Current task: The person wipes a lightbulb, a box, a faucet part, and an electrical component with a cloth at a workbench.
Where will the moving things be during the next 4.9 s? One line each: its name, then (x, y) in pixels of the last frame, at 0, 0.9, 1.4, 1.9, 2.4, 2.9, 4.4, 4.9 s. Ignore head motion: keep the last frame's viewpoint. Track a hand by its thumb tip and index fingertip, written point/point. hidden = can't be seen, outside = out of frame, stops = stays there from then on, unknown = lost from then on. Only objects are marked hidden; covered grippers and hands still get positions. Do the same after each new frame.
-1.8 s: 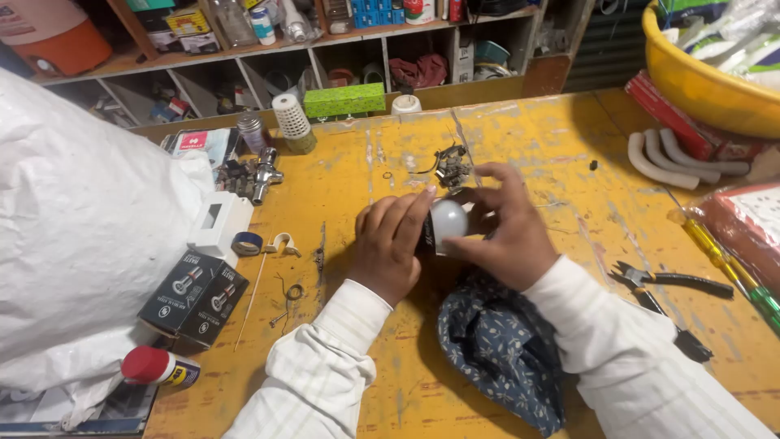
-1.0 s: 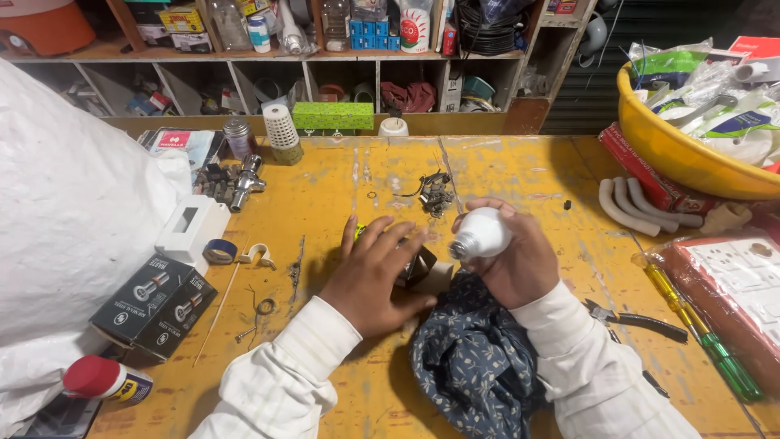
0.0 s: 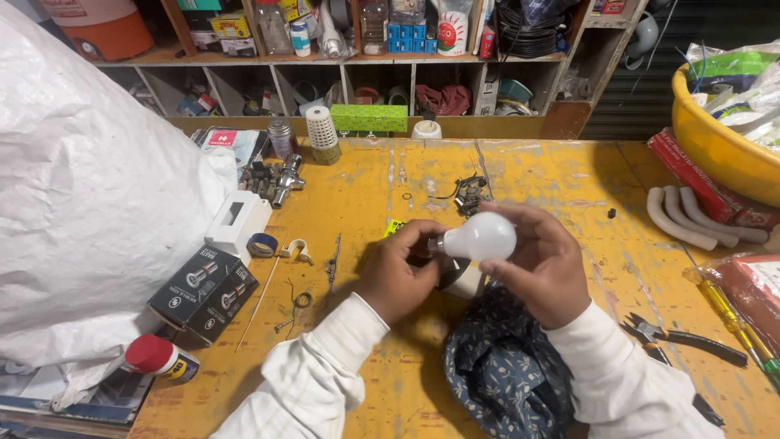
white LED light bulb: (478, 239) (534, 204) (551, 228) (529, 238) (543, 226) (450, 237) (491, 387) (421, 275)
black and neon-yellow bulb box: (420, 254) (436, 252) (449, 252) (448, 245) (417, 257) (375, 266) stops
dark blue floral cloth: (508, 366) (508, 366) (508, 366) (508, 366) (508, 366) (508, 366) (571, 378) (611, 390)
left hand: (446, 262)/(443, 231) (430, 283)/(453, 226) (447, 279)/(453, 235) (409, 254)/(442, 219) (406, 286)/(446, 235) (449, 257)/(436, 206) (503, 388)/(536, 358) (405, 242)/(472, 244)
right hand: (484, 266)/(495, 207) (572, 222)/(561, 184) (608, 226)/(555, 188) (539, 261)/(544, 202) (587, 216)/(556, 187) (523, 247)/(518, 243) (661, 278)/(637, 256) (679, 347)/(637, 346)

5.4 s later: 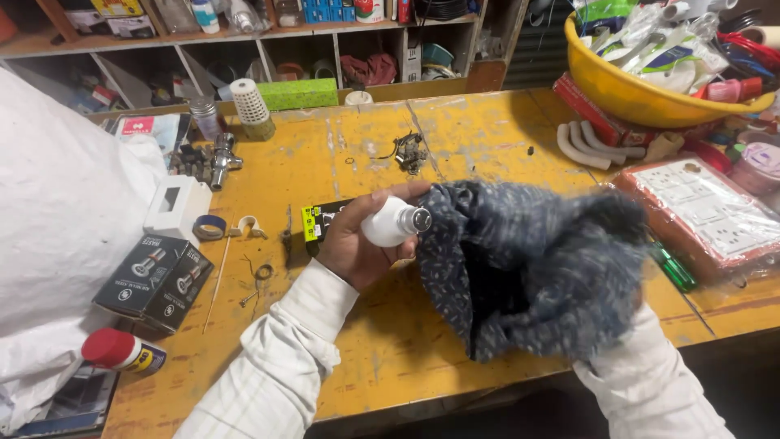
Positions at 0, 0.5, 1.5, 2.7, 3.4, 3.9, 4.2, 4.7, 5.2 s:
white LED light bulb: (391, 222) (416, 221) (389, 209) (393, 216) (397, 224) (394, 220) (388, 212) stops
dark blue floral cloth: (526, 268) (509, 292) (446, 267) stops
left hand: (377, 193)/(423, 190) (402, 192)/(418, 202) (380, 186)/(392, 189) (376, 200)/(392, 192) (381, 205)/(399, 202) (380, 212)/(391, 198) (379, 214)/(382, 193) (385, 219)/(386, 196) (384, 219)/(385, 196)
right hand: (523, 251)/(511, 245) (486, 235)/(484, 218) (432, 238)/(434, 226) (424, 254)/(423, 241) (423, 255)/(421, 243) (430, 246)/(425, 234) (435, 246)/(430, 233) (440, 243)/(434, 232) (442, 238)/(434, 225)

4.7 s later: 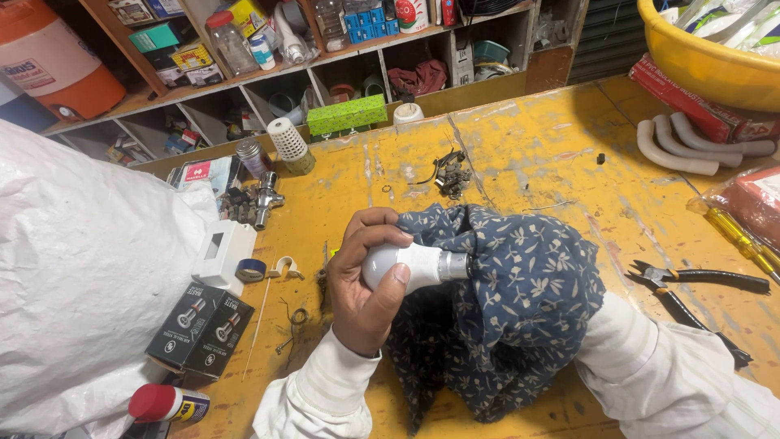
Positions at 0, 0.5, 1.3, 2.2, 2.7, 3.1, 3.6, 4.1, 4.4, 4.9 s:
white LED light bulb: (408, 266) (409, 267) (437, 237) (411, 223) (414, 226) (424, 254) (423, 267) (411, 259) (417, 264) (424, 259)
dark blue floral cloth: (502, 305) (498, 307) (495, 289) (489, 280) (486, 271) (502, 279) (502, 286) (500, 286) (500, 293) (499, 286)
left hand: (403, 275)/(406, 244) (402, 275)/(405, 244) (437, 258)/(428, 223) (401, 241)/(411, 206) (408, 243)/(419, 205) (413, 246)/(425, 228) (410, 226)/(432, 243) (395, 223)/(420, 236) (403, 230)/(422, 240) (420, 243)/(433, 236)
right hand: (483, 284)/(476, 269) (484, 278)/(475, 262) (444, 253)/(434, 242) (442, 249)/(428, 233) (443, 263)/(429, 247) (473, 246)/(458, 230) (471, 255)/(456, 237) (474, 263)/(461, 244) (473, 262)/(459, 243) (473, 255)/(461, 237)

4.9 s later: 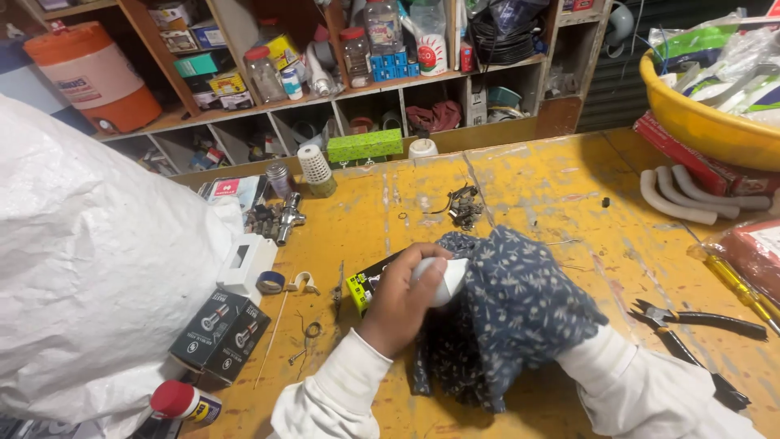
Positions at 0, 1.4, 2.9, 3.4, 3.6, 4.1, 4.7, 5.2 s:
white LED light bulb: (441, 279) (470, 283) (457, 283) (468, 290) (453, 260) (470, 294) (486, 268) (456, 265)
left hand: (439, 264)/(451, 259) (465, 280)/(458, 266) (425, 262)/(482, 294) (422, 263)/(492, 313) (414, 250)/(464, 275) (487, 308)/(469, 278) (477, 288)/(475, 291) (444, 262)/(436, 241)

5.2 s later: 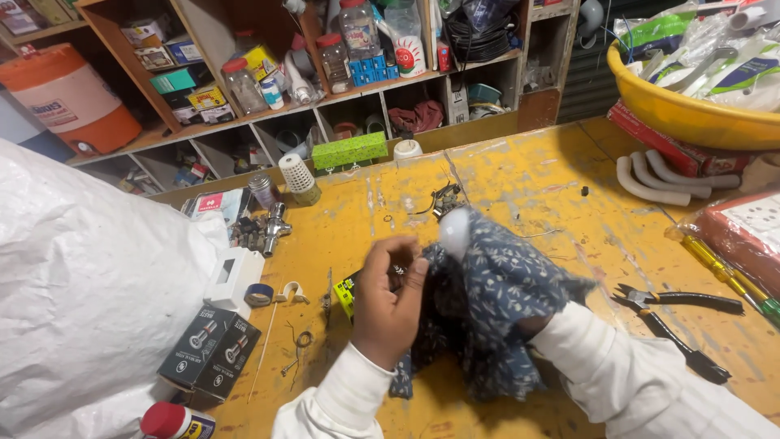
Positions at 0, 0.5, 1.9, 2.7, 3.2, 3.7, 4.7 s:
white LED light bulb: (437, 263) (401, 262) (415, 270) (421, 278) (441, 274) (449, 277) (451, 265)
dark blue floral cloth: hidden (502, 290) (497, 317) (493, 314) (497, 307) (499, 305) (502, 302)
left hand: (424, 261)/(416, 240) (416, 260)/(394, 239) (401, 253)/(406, 246) (398, 249)/(422, 257) (458, 287)/(427, 261) (458, 298)/(438, 264) (455, 277)/(459, 253)

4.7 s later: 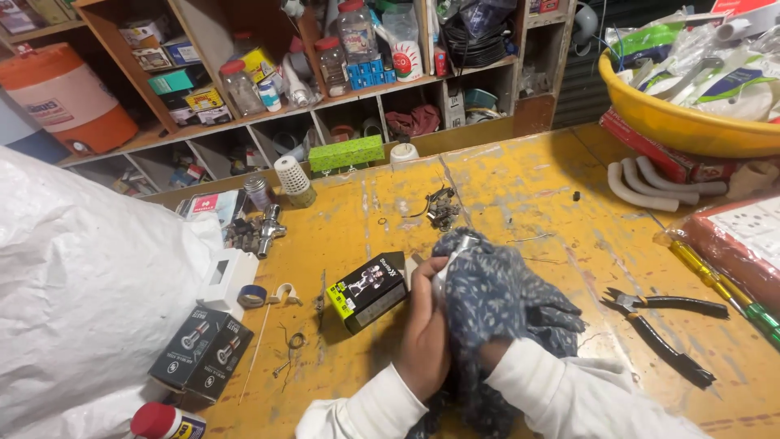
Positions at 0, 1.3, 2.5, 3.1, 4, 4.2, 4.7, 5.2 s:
white LED light bulb: (442, 274) (438, 302) (427, 289) (395, 255) (475, 235) (488, 229) (466, 249) (425, 274)
black and neon-yellow bulb box: (367, 290) (367, 290) (367, 290) (367, 290) (418, 284) (424, 289) (418, 288) (412, 287)
dark blue floral cloth: (494, 311) (495, 319) (474, 341) (537, 377) (529, 384) stops
left hand: (447, 286)/(451, 262) (448, 313)/(438, 283) (410, 282)/(406, 283) (354, 244)/(362, 266) (416, 310)/(423, 261) (429, 317)/(425, 252) (445, 315)/(415, 246) (447, 306)/(401, 238)
right hand: (425, 291)/(423, 286) (447, 286)/(442, 269) (445, 309)/(427, 277) (508, 308)/(476, 290) (507, 239)/(480, 202) (521, 227)/(496, 195) (472, 270)/(485, 218) (454, 260)/(469, 235)

